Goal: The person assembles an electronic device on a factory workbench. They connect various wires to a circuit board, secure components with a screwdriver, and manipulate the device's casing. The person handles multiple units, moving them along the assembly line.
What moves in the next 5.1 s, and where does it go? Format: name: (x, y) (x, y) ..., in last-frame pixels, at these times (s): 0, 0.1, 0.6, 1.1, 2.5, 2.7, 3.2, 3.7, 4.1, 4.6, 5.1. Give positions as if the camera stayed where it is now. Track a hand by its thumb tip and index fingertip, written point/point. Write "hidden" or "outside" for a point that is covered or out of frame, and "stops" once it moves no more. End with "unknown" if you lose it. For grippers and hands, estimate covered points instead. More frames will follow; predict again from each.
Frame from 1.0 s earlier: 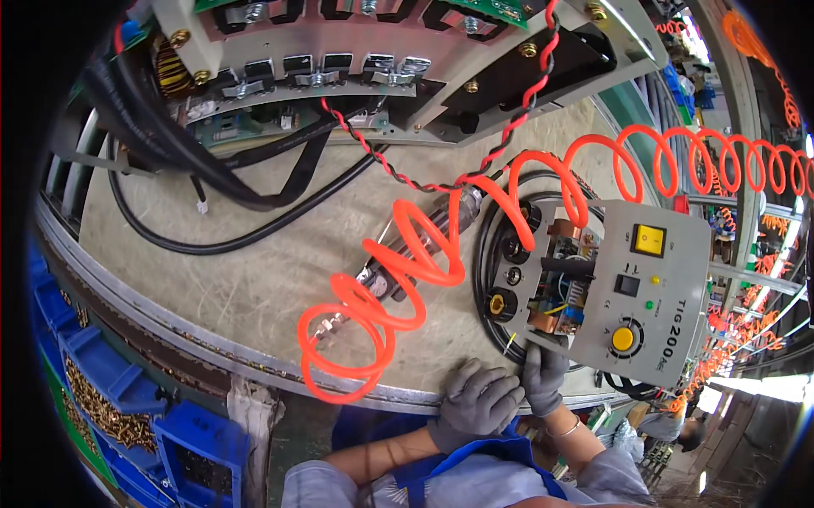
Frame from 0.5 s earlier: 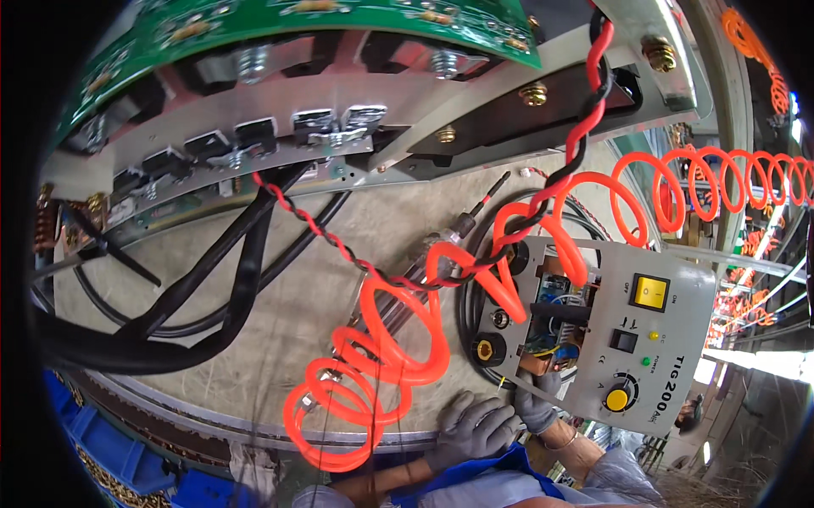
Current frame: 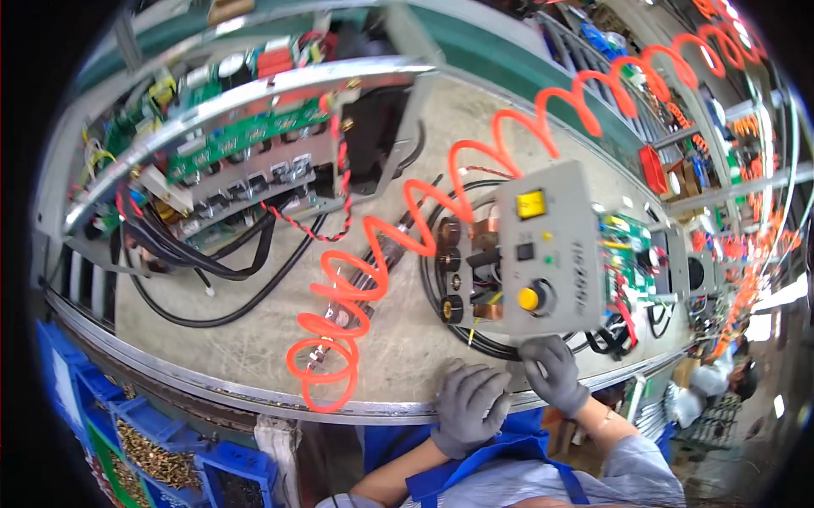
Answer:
gray TIG 200 welder chassis: (557, 260) (557, 260) (587, 262) (546, 344) (533, 358) (538, 359) (544, 337) (592, 312) (591, 260) (566, 248) (556, 311)
red-black twisted wire with coil and white connector: (483, 171) (483, 171) (483, 171) (483, 171) (513, 213) (555, 204) (602, 205) (609, 219) (561, 162) (549, 144) (541, 201)
left hand: (511, 397)/(501, 376) (520, 395)/(492, 360) (484, 295)/(458, 268) (415, 404)/(398, 386) (424, 380)/(439, 367) (427, 379)/(445, 366) (432, 367)/(455, 355) (481, 341)/(482, 309) (527, 304)/(488, 259) (494, 309)/(456, 255) (528, 395)/(514, 374)
right hand: (530, 363)/(526, 356) (569, 383)/(565, 378) (682, 243)/(668, 227) (681, 357)/(671, 372) (525, 204)/(517, 220) (584, 191)/(559, 200) (660, 206)/(626, 191) (710, 212)/(679, 192) (648, 149)/(621, 141) (624, 119)/(598, 108) (612, 125)/(582, 119)

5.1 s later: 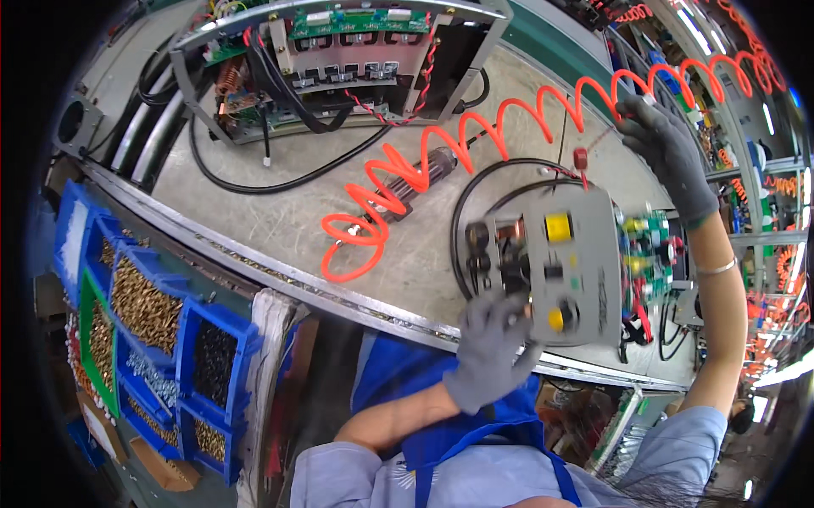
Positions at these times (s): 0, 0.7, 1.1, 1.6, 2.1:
gray TIG 200 welder chassis: (579, 264) (582, 305) (577, 295) (602, 230) (602, 230)
red-black twisted wire with coil and white connector: (581, 159) (582, 169) (538, 173) hidden hidden
left hand: (536, 342)/(529, 313) (517, 360)/(526, 345) (514, 339)/(515, 330) (476, 255)/(457, 229) (488, 285)/(465, 243)
right hand: (647, 104)/(624, 100) (657, 130)/(634, 115) (640, 143)/(626, 125) (646, 341)/(653, 323) (521, 299)/(514, 271)

